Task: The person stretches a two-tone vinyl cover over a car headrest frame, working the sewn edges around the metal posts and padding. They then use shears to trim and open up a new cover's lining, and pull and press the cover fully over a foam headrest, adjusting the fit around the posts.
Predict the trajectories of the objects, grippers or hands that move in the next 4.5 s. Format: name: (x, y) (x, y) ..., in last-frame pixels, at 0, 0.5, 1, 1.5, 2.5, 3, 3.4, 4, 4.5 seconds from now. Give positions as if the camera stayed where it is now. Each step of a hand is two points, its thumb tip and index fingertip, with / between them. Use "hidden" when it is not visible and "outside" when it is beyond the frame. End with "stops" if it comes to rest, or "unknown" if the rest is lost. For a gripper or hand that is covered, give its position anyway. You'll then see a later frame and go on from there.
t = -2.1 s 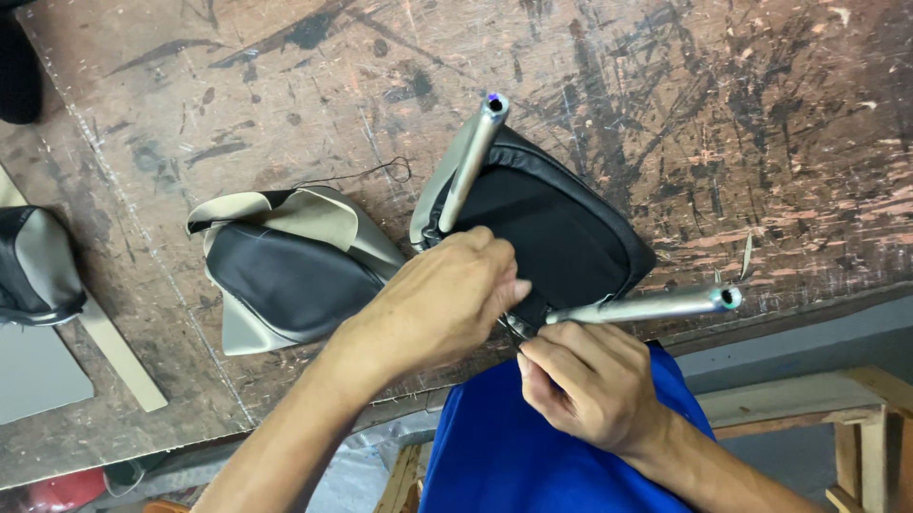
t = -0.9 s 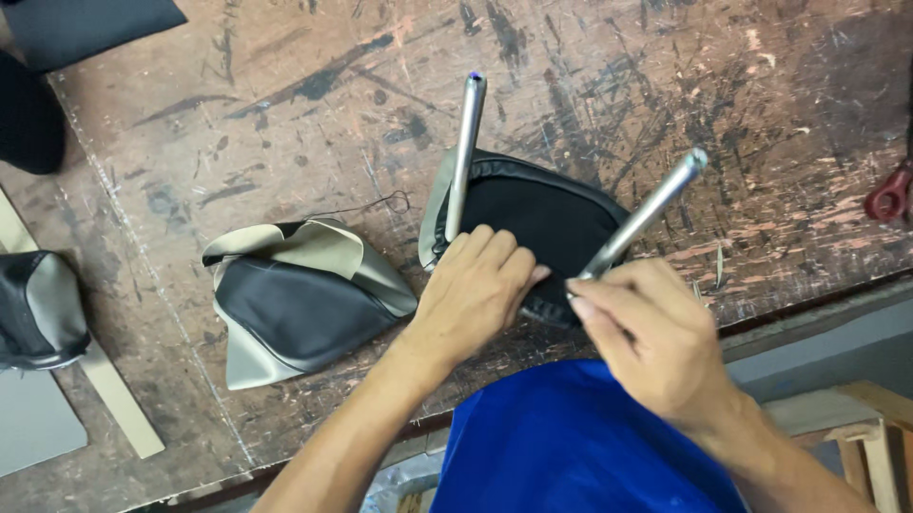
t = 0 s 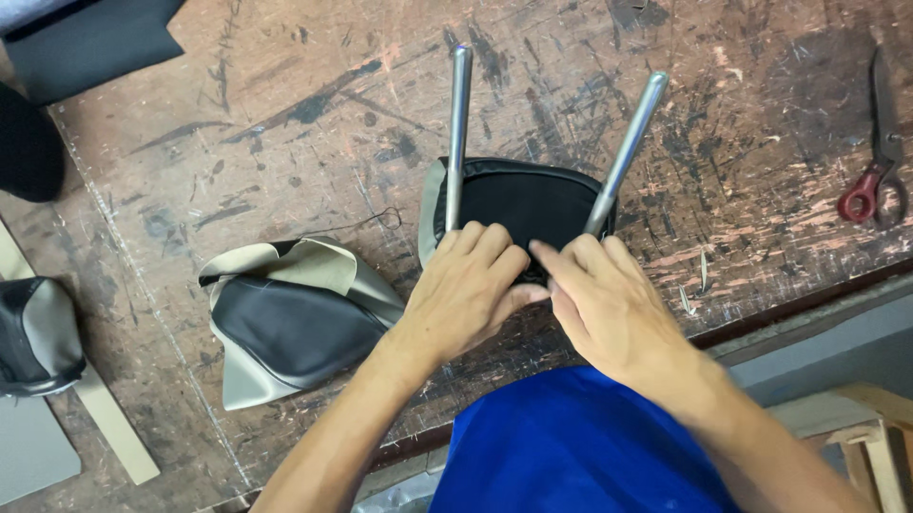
black and grey vinyl-covered headrest: (518, 221) (516, 224) (509, 228) (509, 220) (507, 227) (508, 218) (508, 213) (504, 210) (596, 326)
left hand: (542, 297)/(518, 269) (534, 306)/(524, 254) (536, 307)/(505, 283) (539, 297)/(515, 244) (522, 305)/(496, 276) (527, 293)/(507, 266) (527, 290)/(508, 244) (524, 287)/(512, 245) (497, 292)/(489, 277)
right hand: (550, 293)/(535, 246) (551, 291)/(542, 271) (561, 292)/(555, 261) (543, 310)/(525, 264) (522, 311)/(504, 277) (533, 295)/(509, 261) (536, 280)/(520, 262) (534, 284)/(534, 257) (704, 277)/(641, 207)

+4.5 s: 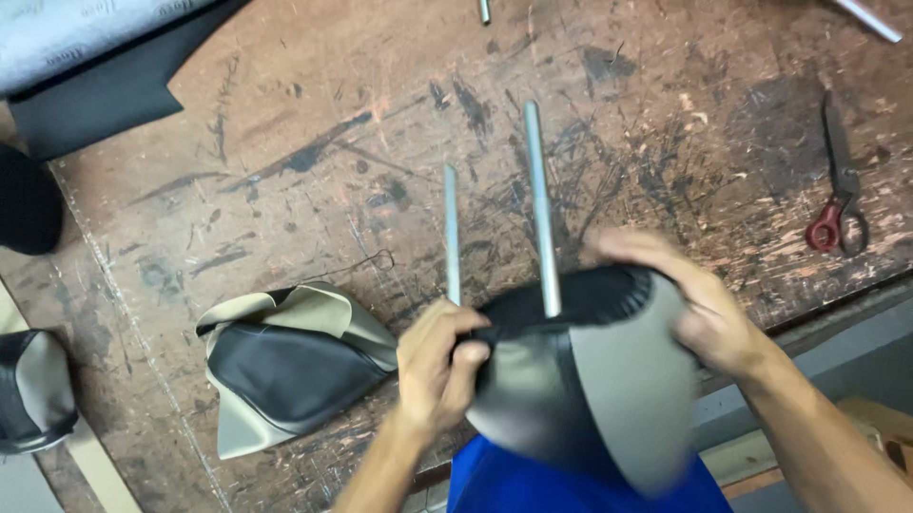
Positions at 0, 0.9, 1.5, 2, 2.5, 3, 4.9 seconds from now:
black and grey vinyl-covered headrest: (585, 368) (563, 381) (570, 392) (593, 394) (569, 407) (558, 409) (573, 363)
left hand: (488, 336)/(480, 321) (453, 349)/(465, 309) (511, 392)/(521, 332) (539, 352)/(514, 300) (510, 301)/(531, 333) (467, 351)/(480, 341) (464, 325)/(466, 315)
right hand: (682, 320)/(621, 250) (571, 220)/(547, 271) (607, 272)/(551, 283) (589, 302)/(561, 294) (547, 297)/(538, 297) (621, 372)/(595, 335) (695, 179)/(697, 172)

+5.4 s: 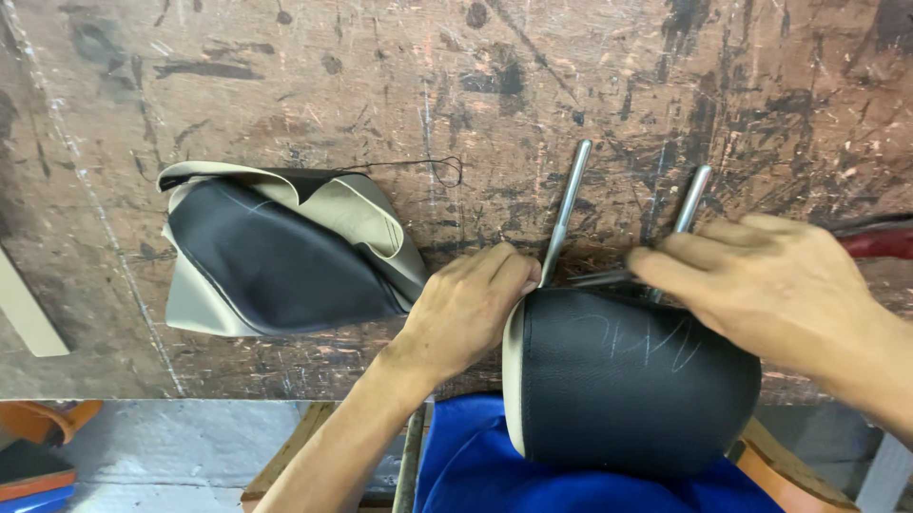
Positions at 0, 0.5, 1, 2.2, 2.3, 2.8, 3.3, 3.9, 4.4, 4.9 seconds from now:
black and grey vinyl-covered headrest: (631, 382) (633, 379) (633, 378) (630, 381) (630, 381) (618, 374) (610, 341) (637, 328) (638, 439) (677, 449)
red-handled shears: (756, 256) (760, 243) (764, 239) (812, 239) outside (838, 240) (892, 289) stops
left hand: (529, 288)/(527, 276) (532, 285)/(533, 271) (524, 291)/(537, 267) (508, 272)/(512, 257) (512, 285)/(518, 254) (545, 308)/(538, 278) (545, 221)/(554, 229) (718, 403)/(699, 179) (669, 484)/(680, 411) (735, 459)/(739, 382)
right hand: (685, 282)/(646, 256) (651, 288)/(586, 249) (665, 283)/(605, 244) (669, 262)/(623, 226) (744, 236)/(708, 206) (798, 262)/(812, 230) (665, 265)/(647, 280) (693, 302)/(646, 275) outside/(707, 376) (754, 334)/(687, 301)

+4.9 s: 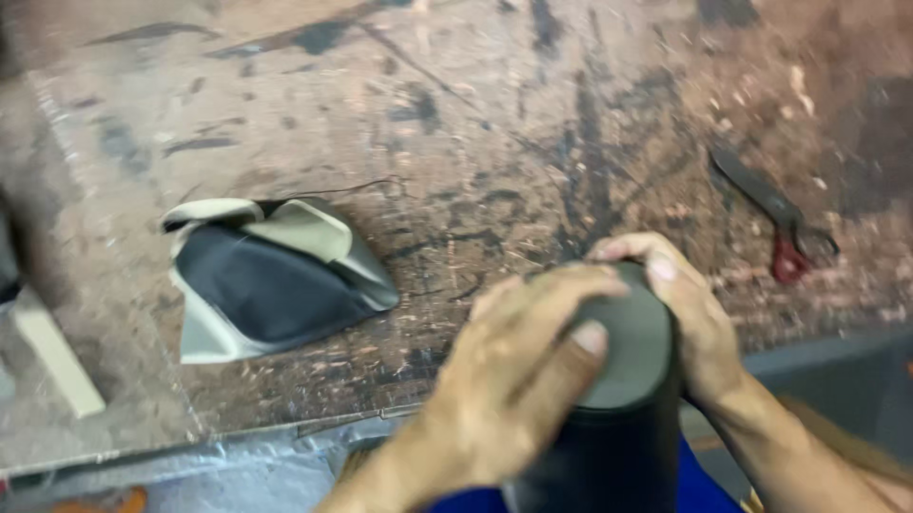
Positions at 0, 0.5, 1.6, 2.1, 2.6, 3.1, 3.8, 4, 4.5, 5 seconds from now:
black and grey vinyl-covered headrest: (606, 378) (576, 390) (581, 393) (617, 431) (630, 447) (624, 446) (630, 444) (630, 444) (626, 469) (623, 443)
left hand: (591, 337)/(606, 288) (574, 254)/(556, 243) (425, 294)/(479, 299) (486, 345)/(519, 333) (554, 450)/(540, 449) outside/(616, 496) (646, 487)/(608, 482) (653, 502)/(603, 498) (614, 434)/(585, 452) (589, 432)/(546, 454)
right hand: (650, 265)/(601, 255) (587, 250)/(559, 253) (723, 354)/(663, 297) (743, 392)/(698, 346) (795, 480)/(739, 453) (712, 512)/(725, 488) (678, 504)/(685, 488) (666, 510)/(685, 501) (611, 429)/(643, 447) (686, 425)/(661, 382)

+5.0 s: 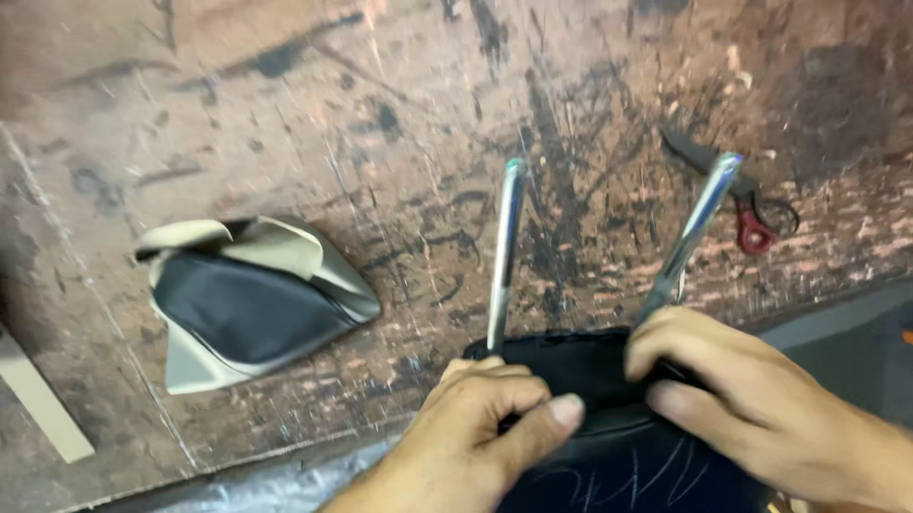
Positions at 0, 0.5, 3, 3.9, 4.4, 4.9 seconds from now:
black and grey vinyl-covered headrest: (606, 427) (670, 361) hidden hidden hidden outside
bare black foam headrest: hidden outside outside outside (139, 50) (480, 120)
two-tone vinyl cover with drawstring: hidden outside outside outside (23, 411) (249, 311)
left hand: (567, 417)/(529, 445) (425, 299)/(480, 221) outside (40, 434)/(14, 418) outside/(29, 464) (242, 437)/(194, 342)
right hand: (661, 400)/(638, 362) (825, 316)/(728, 246) (371, 83)/(375, 52) outside unknown

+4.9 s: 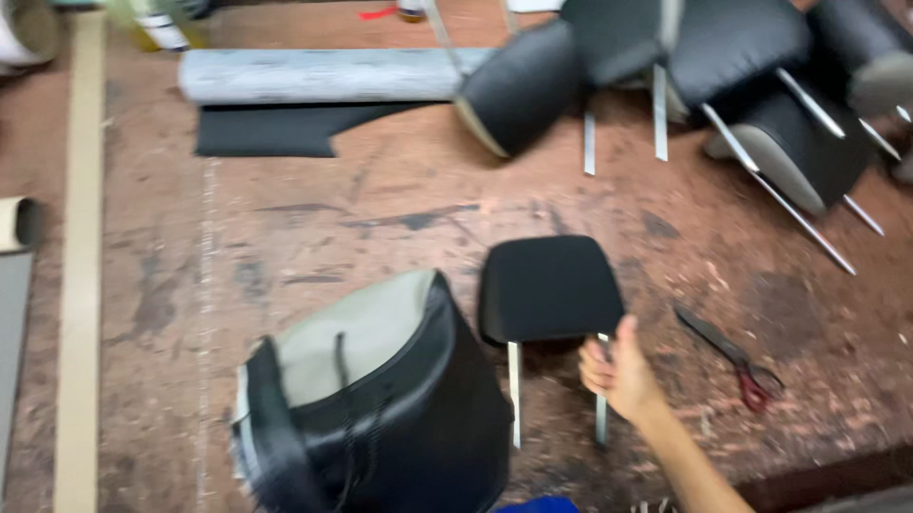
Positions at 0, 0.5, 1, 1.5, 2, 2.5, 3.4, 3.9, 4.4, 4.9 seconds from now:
red-handled shears: (733, 356) (732, 351) (721, 358) (743, 374) (779, 441) (763, 449) (791, 454) (852, 487) (844, 486) outside
two-tone vinyl cover with drawstring: (374, 399) (668, 412) (702, 388) (740, 436) (723, 490) outside outside (706, 493) (676, 462) (705, 465)
left hand: outside/(321, 419) (627, 447)/(605, 378) (702, 431)/(680, 359) (732, 452)/(726, 402) (706, 494)/(702, 450) outside/(727, 468) outside/(723, 501) outside outside outside
right hand: (636, 307)/(598, 354) (713, 358)/(714, 345) (715, 385)/(719, 344) (732, 404)/(717, 383) (772, 492)/(747, 426) (798, 508)/(758, 418) outside/(791, 423) outside/(828, 463) outside/(828, 481) outside/(830, 496)

